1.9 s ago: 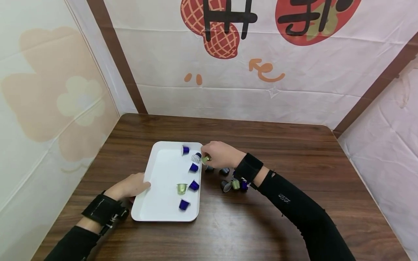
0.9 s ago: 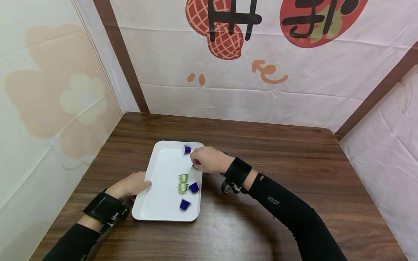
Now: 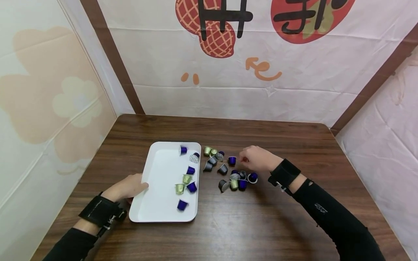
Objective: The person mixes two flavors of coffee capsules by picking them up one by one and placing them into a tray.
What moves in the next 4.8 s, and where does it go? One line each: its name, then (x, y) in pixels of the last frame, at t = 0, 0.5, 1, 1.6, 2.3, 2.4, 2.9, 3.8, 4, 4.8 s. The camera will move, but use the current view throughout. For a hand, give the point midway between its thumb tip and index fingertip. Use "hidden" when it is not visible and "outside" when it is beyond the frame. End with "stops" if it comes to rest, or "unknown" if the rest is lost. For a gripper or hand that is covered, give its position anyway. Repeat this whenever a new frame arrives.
blue coffee capsule: (253, 178) (253, 179) (255, 178) (244, 160) (201, 156) (196, 156) (185, 159) (176, 159) stops
right hand: (232, 163) (244, 179) (243, 179) (231, 163) (192, 156) (187, 157) (175, 161) (211, 149) (219, 153) (223, 164)

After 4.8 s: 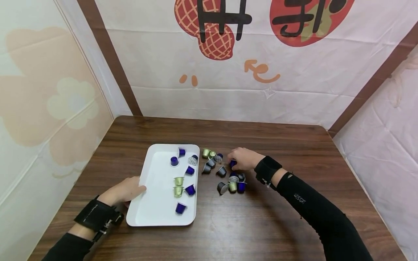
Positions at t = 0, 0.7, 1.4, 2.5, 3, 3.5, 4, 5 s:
blue coffee capsule: (233, 163) (236, 161) (221, 158) (185, 168) (180, 173) stops
gray coffee capsule: (241, 177) (241, 177) (241, 177) (241, 177) (241, 177) (241, 177) (242, 176) (242, 166)
right hand: (221, 166) (223, 163) (209, 161) (171, 169) (174, 161) (211, 162) (230, 176) (231, 169)

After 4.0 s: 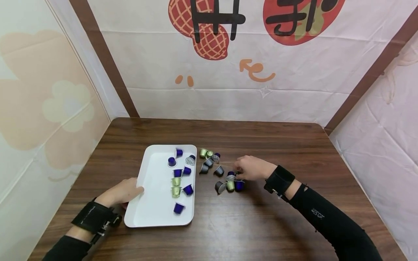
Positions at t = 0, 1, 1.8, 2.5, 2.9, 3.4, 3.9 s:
gray coffee capsule: (239, 175) (239, 165) (202, 166) (171, 188) (159, 199) (153, 202) (152, 204)
right hand: (227, 176) (228, 168) (192, 168) (163, 189) (151, 200) (145, 202) (154, 191)

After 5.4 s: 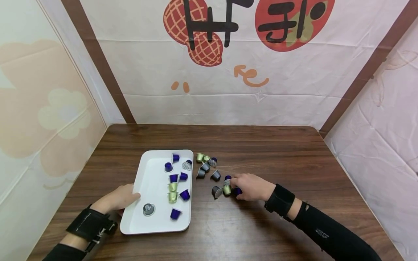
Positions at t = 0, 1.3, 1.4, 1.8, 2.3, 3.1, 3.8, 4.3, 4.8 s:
blue coffee capsule: (237, 191) (226, 179) (220, 178) (194, 180) (178, 186) (155, 196) (158, 202) stops
right hand: (226, 194) (214, 182) (208, 181) (182, 182) (167, 190) (143, 199) (150, 186) (189, 166) (211, 176)

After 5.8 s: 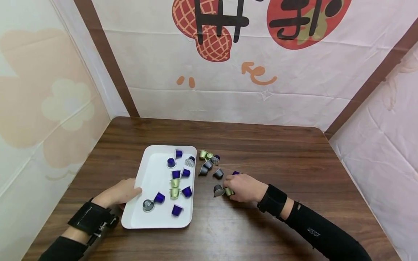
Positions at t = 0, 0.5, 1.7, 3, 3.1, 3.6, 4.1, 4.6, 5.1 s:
green coffee capsule: (229, 191) (224, 182) (167, 173) (143, 197) stops
right hand: (219, 194) (214, 183) (158, 177) (153, 179) (156, 178) (184, 167) (215, 164) (225, 176) (223, 180)

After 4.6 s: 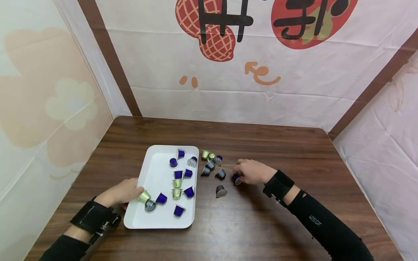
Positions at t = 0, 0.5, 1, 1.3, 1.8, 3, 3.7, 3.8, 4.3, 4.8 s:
blue coffee capsule: (236, 179) (237, 180) (235, 178) (229, 175) (208, 170) (164, 178) (158, 187) (155, 189) (154, 173) (154, 173)
right hand: (227, 177) (225, 181) (224, 179) (218, 176) (198, 170) (155, 180) (149, 183) (150, 182) (179, 171) (203, 186)

